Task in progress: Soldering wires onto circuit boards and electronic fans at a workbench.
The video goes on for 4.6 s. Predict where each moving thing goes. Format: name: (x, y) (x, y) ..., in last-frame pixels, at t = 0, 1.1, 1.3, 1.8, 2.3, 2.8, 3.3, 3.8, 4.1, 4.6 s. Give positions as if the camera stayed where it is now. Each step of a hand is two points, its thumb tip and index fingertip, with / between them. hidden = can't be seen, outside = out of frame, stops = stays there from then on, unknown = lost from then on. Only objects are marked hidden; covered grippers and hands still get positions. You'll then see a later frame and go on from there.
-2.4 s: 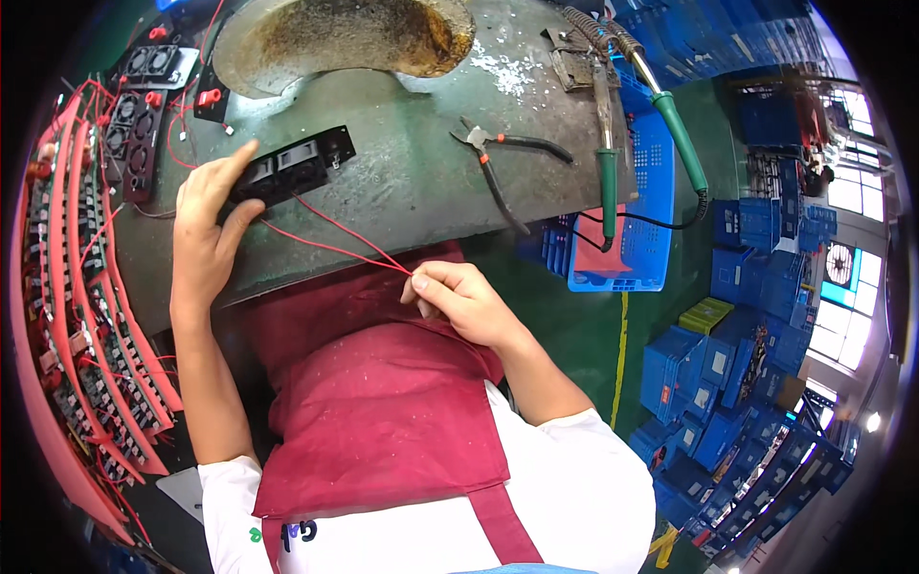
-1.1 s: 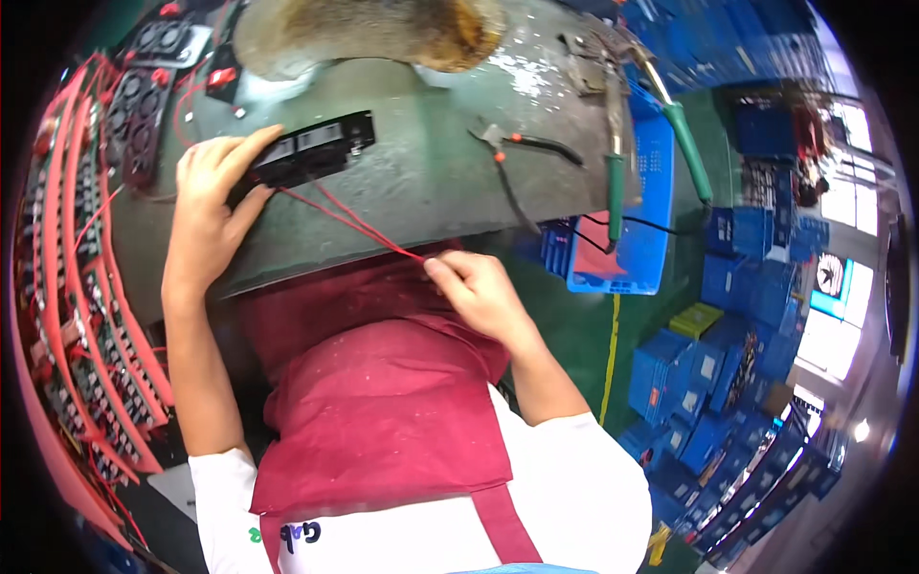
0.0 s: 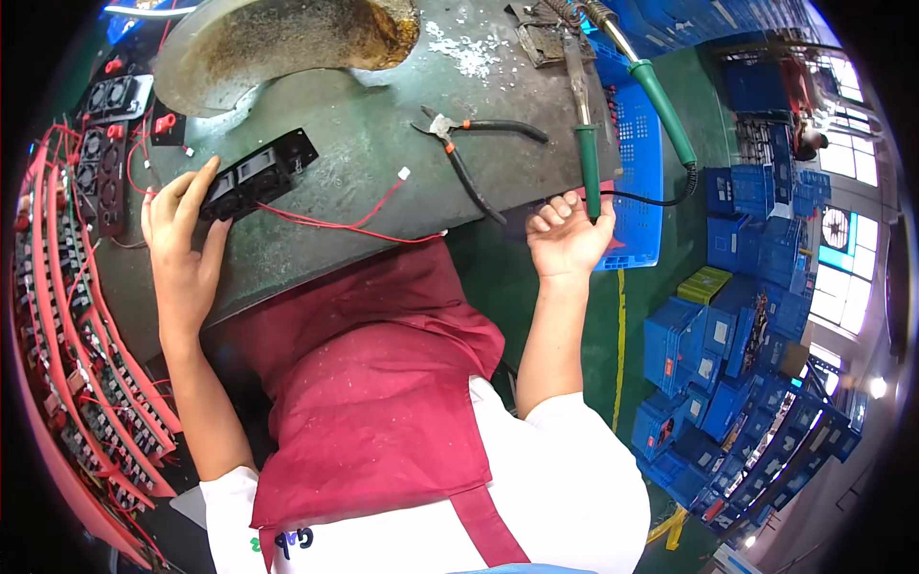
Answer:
black dual-fan panel with red wires: (258, 177) (268, 165) (269, 166) (270, 167) (272, 166) (279, 160) (278, 162) (282, 144) stops
green-handled soldering iron with thick barrel: (586, 133) (564, 91) (592, 105) (570, 91) (563, 99) (591, 125) (601, 146) (428, 226) (327, 265) (223, 352)
length of silver solder wire: (124, 245) (124, 245) (124, 245) (124, 245) (124, 245) (124, 245) (124, 245) (124, 245) (108, 256) (133, 257)
left hand: (214, 223)/(213, 163) (194, 230)/(192, 172) (193, 229)/(192, 170) (196, 225)/(195, 168) (196, 224)/(192, 165) (198, 218)/(195, 160) (200, 217)/(197, 161) (168, 238)/(147, 183) (126, 269)/(114, 259) (152, 274)/(144, 269)
right hand: (609, 198)/(573, 200) (554, 123)/(565, 90) (609, 132)/(613, 117) (577, 121)/(580, 101) (569, 138)/(573, 115) (610, 145)/(614, 159) (624, 189)/(628, 162) (460, 331)/(472, 265) (353, 381)/(360, 290) (259, 432)/(243, 377)

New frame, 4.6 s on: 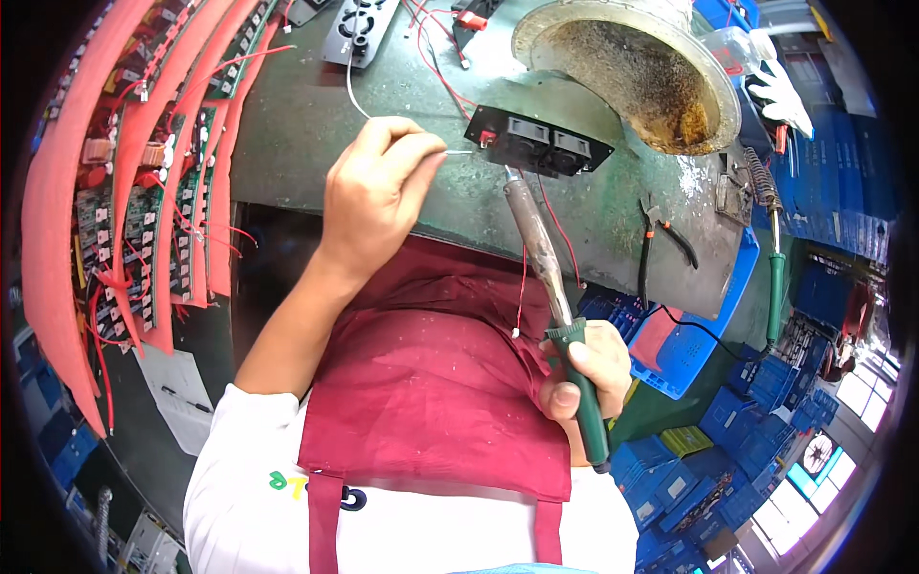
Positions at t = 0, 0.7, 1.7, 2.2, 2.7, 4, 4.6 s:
green-handled soldering iron with thick barrel: (560, 313) (513, 268) (498, 258) (496, 260) (498, 263) (478, 251) (460, 253)
right hand: (560, 399)/(580, 346) (501, 330)/(522, 286) (479, 313)/(494, 281) (482, 307)/(493, 274) (481, 309)/(483, 286) (465, 305)/(473, 271) (443, 303)/(435, 267)

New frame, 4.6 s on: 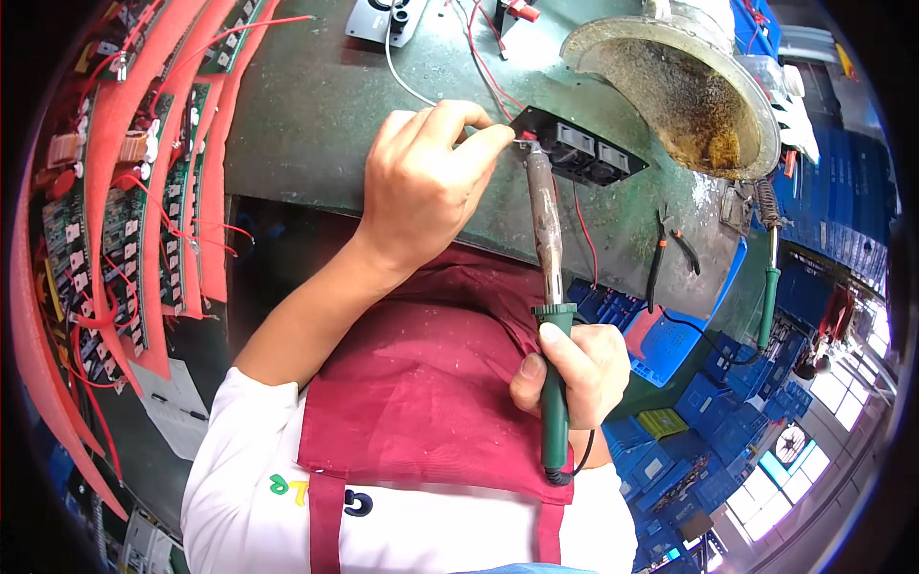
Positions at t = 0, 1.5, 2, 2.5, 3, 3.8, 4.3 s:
green-handled soldering iron with thick barrel: (554, 304) (545, 307) (545, 307) (650, 330) (733, 287) (750, 324) (751, 328)
length of silver solder wire: (424, 99) hidden (418, 100) (363, 96) (349, 63) stops
right hand: (527, 347)/(540, 324) (519, 347)/(529, 329) (519, 346)/(528, 328) (625, 407)/(659, 364) (727, 334)/(736, 296) (737, 382)/(751, 339) (738, 382)/(752, 337)

